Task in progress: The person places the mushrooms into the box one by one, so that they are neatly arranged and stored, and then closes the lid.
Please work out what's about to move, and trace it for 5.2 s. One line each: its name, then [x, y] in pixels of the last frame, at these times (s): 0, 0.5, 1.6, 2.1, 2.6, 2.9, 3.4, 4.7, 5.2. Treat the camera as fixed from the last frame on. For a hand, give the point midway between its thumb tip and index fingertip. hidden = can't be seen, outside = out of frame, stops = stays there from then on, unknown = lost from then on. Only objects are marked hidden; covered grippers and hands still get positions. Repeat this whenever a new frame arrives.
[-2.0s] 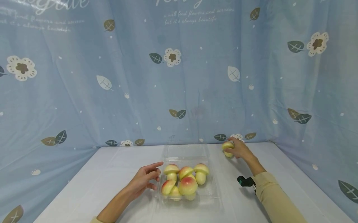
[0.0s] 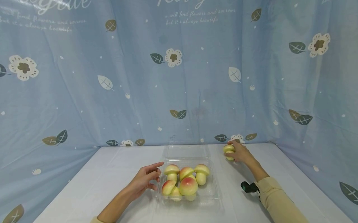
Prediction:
yellow toy mushroom with pink cap: [229, 152] [228, 152] [224, 151] [221, 153] [220, 156] [219, 156] [215, 160] [209, 171] [208, 175]
right hand: [227, 150] [226, 151] [220, 151] [217, 154] [216, 156] [215, 156] [211, 161] [204, 170] [203, 174]

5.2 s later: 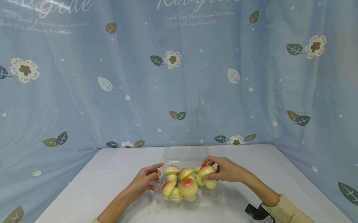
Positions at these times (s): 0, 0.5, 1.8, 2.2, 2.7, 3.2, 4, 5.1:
yellow toy mushroom with pink cap: [208, 176] [206, 180] [204, 183] [203, 180] stops
right hand: [203, 174] [201, 178] [204, 177] [205, 176] [205, 166] [204, 153] [208, 150] [208, 150]

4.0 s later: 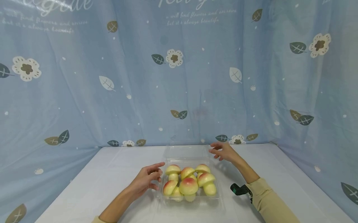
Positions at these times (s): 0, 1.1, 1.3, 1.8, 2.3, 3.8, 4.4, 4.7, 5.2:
clear plastic box with hinged lid: [190, 181] [190, 181] [190, 181] [191, 179] [192, 174] [191, 167] stops
left hand: [161, 169] [161, 169] [161, 170] [162, 169] [164, 165] [162, 164] [159, 160] [163, 166] [163, 168]
right hand: [209, 149] [209, 149] [210, 147] [211, 144] [214, 139] [218, 150] [219, 160] [219, 164] [217, 165]

